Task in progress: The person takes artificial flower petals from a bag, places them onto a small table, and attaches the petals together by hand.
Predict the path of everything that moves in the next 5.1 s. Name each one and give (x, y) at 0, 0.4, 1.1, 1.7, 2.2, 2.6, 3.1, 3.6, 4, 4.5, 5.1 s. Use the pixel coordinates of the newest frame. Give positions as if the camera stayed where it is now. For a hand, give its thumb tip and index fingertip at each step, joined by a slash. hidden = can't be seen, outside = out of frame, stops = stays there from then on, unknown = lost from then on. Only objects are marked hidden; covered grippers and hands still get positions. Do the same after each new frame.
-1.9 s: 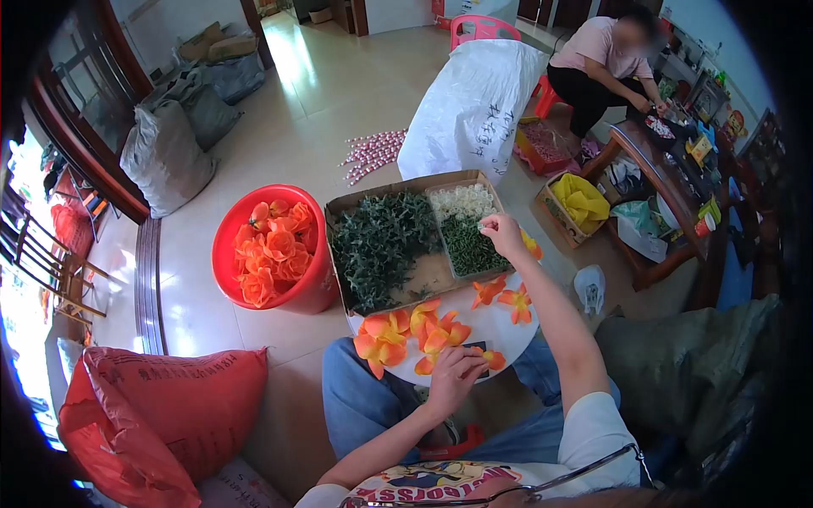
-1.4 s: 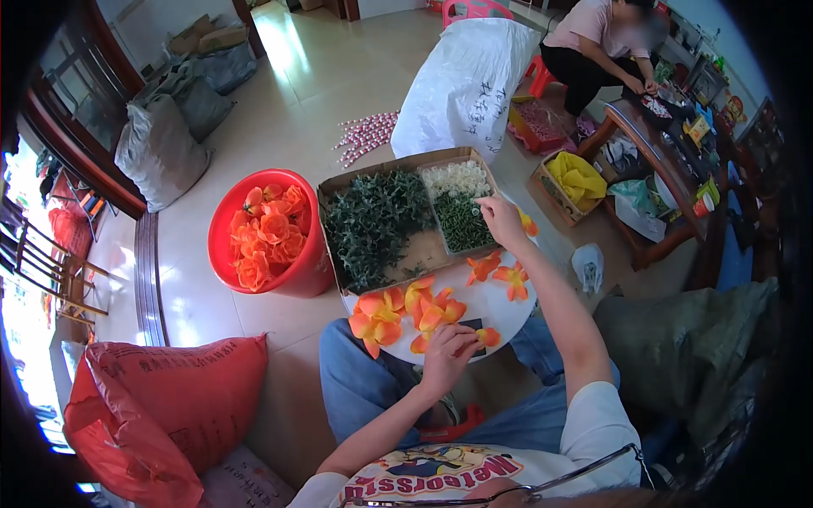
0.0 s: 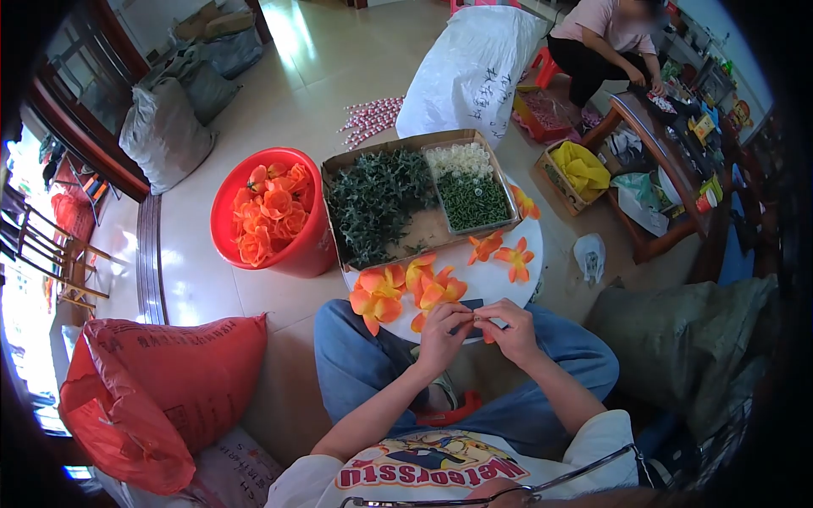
orange-yellow flower bud: (486, 333) (478, 322) (465, 321) (471, 326) stops
small orange-yellow petal layer: hidden hidden hidden hidden (435, 310) (430, 309) (416, 299) (477, 345) (478, 348) (469, 354) (470, 359)
left hand: (472, 325)/(471, 316) (470, 325)/(470, 316) (460, 329)/(456, 316) (455, 339)/(451, 326) (427, 332)/(419, 323) (430, 323)/(419, 305) (421, 316)/(407, 298) (460, 369)/(464, 362) (467, 385)/(470, 375) (457, 371)/(458, 363) unknown
right hand: (479, 324)/(483, 315) (476, 327)/(481, 316) (472, 322)/(477, 315) (477, 333)/(484, 315) (477, 322)/(482, 318) (475, 325)/(488, 304) (495, 326)/(504, 308) (467, 367)/(459, 357) (475, 363)/(467, 360) (471, 368)/(468, 361) (477, 363)/(469, 361)

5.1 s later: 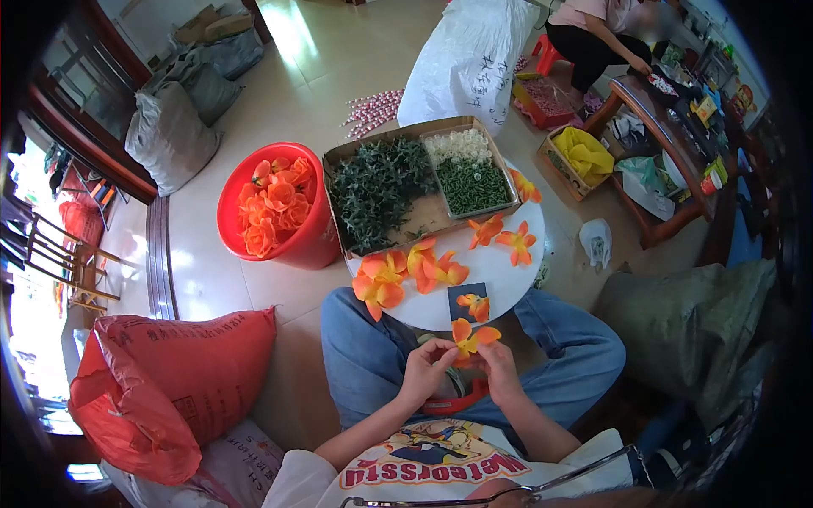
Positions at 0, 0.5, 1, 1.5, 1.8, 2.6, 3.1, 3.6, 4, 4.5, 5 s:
small orange-yellow petal layer: (470, 342) (465, 357) (465, 359) (471, 335) (467, 335) (476, 303) (477, 301) (477, 299) (468, 301) stops
right hand: (478, 346)/(471, 344) (470, 369)/(468, 359) (475, 366)/(475, 351) (474, 345)/(475, 345) (476, 341)/(476, 341) (483, 305)/(483, 305) (487, 298)/(484, 301) (484, 297)/(484, 296) (478, 305)/(482, 297) (475, 305)/(479, 297) (479, 315)/(493, 291)

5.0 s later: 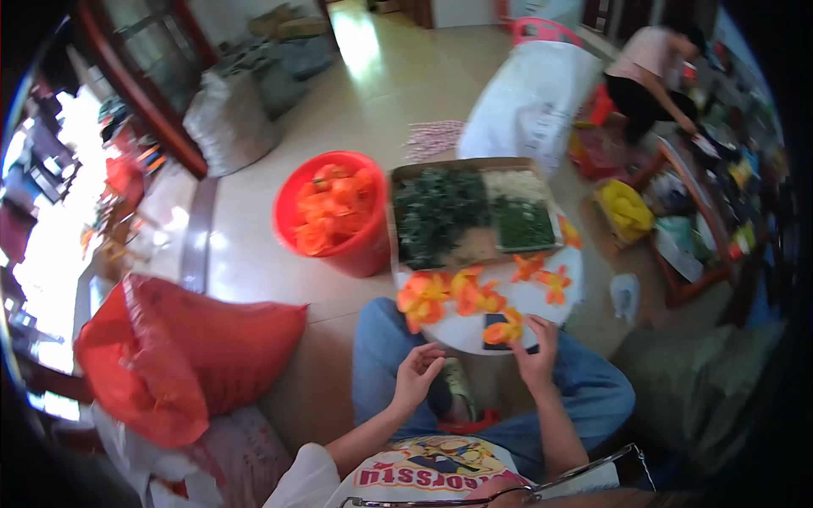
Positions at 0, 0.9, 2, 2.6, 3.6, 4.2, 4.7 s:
large orange petal layer: hidden hidden hidden hidden (457, 392) (486, 373) (499, 366)
large orange petal layer: hidden hidden hidden hidden (397, 397) (442, 381) (450, 371)
left hand: (442, 361)/(437, 345) (171, 388)/(168, 386) (125, 380)/(129, 386) (146, 377)/(146, 380) (402, 384)/(399, 381) (446, 368)/(450, 374) (456, 360)/(455, 360)
right hand: (513, 340)/(529, 321) (511, 328)/(511, 323) (511, 327)/(509, 322) (511, 327)/(511, 323) (451, 416)/(467, 368) (480, 386)/(477, 374) (492, 371)/(488, 362)

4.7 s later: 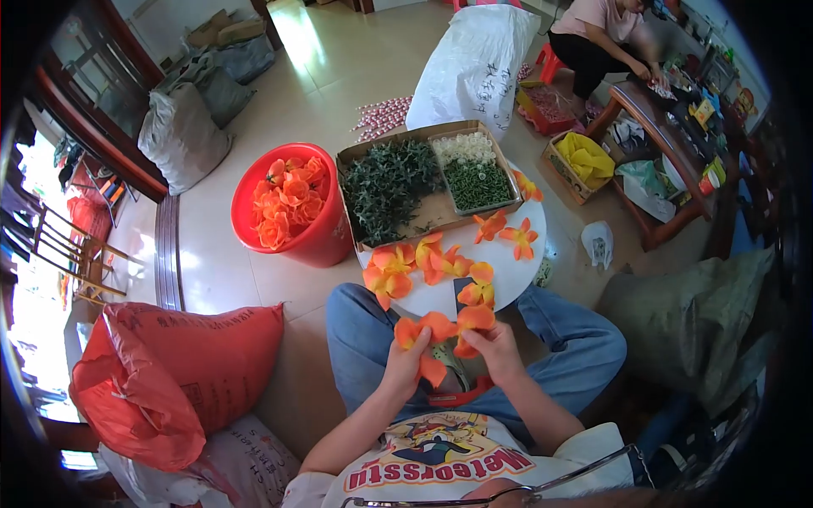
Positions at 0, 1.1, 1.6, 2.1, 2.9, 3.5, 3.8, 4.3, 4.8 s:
large orange petal layer: (473, 328) (481, 289) (482, 286) (471, 298) (479, 294) (479, 290) (478, 291) (467, 285) (477, 288)
large orange petal layer: (424, 340) (440, 289) (444, 288) (441, 289) (443, 267) (452, 269) (446, 268) stops
left hand: (428, 328)/(428, 329) (453, 280)/(451, 277) (458, 283)/(456, 281) (454, 284)/(453, 283) (467, 256)/(462, 255) (480, 269)/(478, 269) (471, 268)/(473, 262) (469, 270)/(471, 264) (466, 273)/(466, 266)
right hand: (466, 333)/(461, 325) (487, 288)/(485, 286) (489, 289)/(491, 283) (483, 293)/(483, 285) (499, 279)/(503, 269) (498, 276)/(501, 259) (500, 279)/(504, 265) (483, 293)/(488, 281) (496, 271)/(500, 263)

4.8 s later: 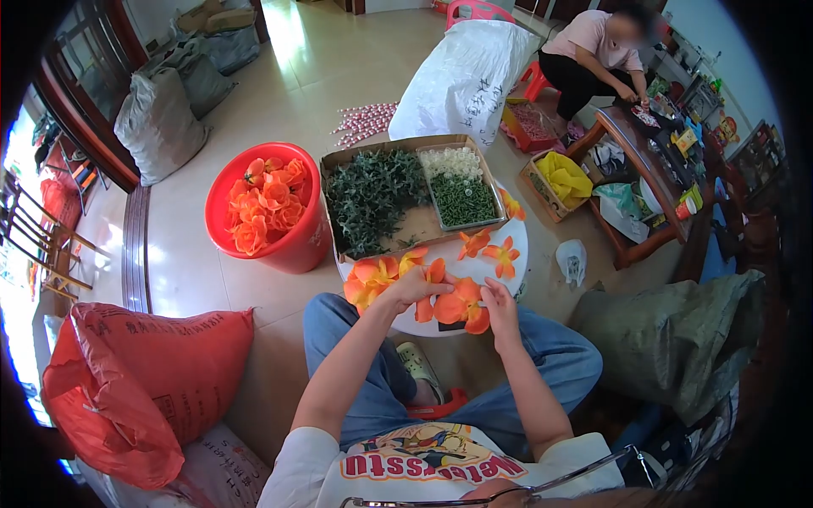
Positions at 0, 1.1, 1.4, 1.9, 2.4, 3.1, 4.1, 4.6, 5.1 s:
large orange petal layer: (429, 290) (428, 293) (426, 294) (430, 292) (405, 291) (428, 358) (442, 364) (447, 365) (466, 328)
left hand: (454, 291)/(453, 284) (450, 290)/(451, 285) (447, 294)/(448, 288) (453, 288)/(454, 279) (414, 273)/(422, 270) (421, 332)/(448, 329) (448, 373)/(451, 360) (450, 368)/(454, 357) (463, 338)/(463, 331)
right hand: (483, 290)/(485, 281) (469, 309)/(473, 303) (468, 309)/(473, 305) (468, 312)/(474, 303) (480, 321)/(492, 303) (447, 363)/(440, 351) (459, 387)/(457, 383) (474, 362)/(458, 352) (478, 334)/(478, 332)

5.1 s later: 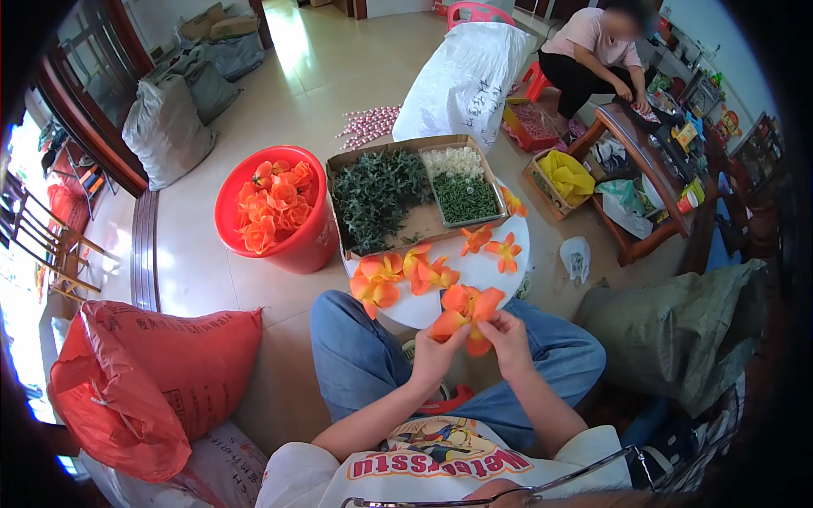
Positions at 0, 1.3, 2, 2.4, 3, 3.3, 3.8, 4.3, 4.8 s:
large orange petal layer: (467, 319) (467, 299) (457, 311) (462, 304) (480, 309) stops
left hand: (465, 328)/(464, 322) (460, 310)/(459, 309) (438, 311)/(446, 312) (445, 326)/(442, 318) (476, 302)/(475, 295) stops
right hand: (480, 324)/(479, 323) (474, 296)/(475, 296) (468, 305)/(467, 292) (470, 312)/(478, 286) (497, 283)/(501, 270) (468, 241)/(468, 233) (413, 184)/(417, 174) (413, 177)/(416, 168) (419, 184)/(412, 185)

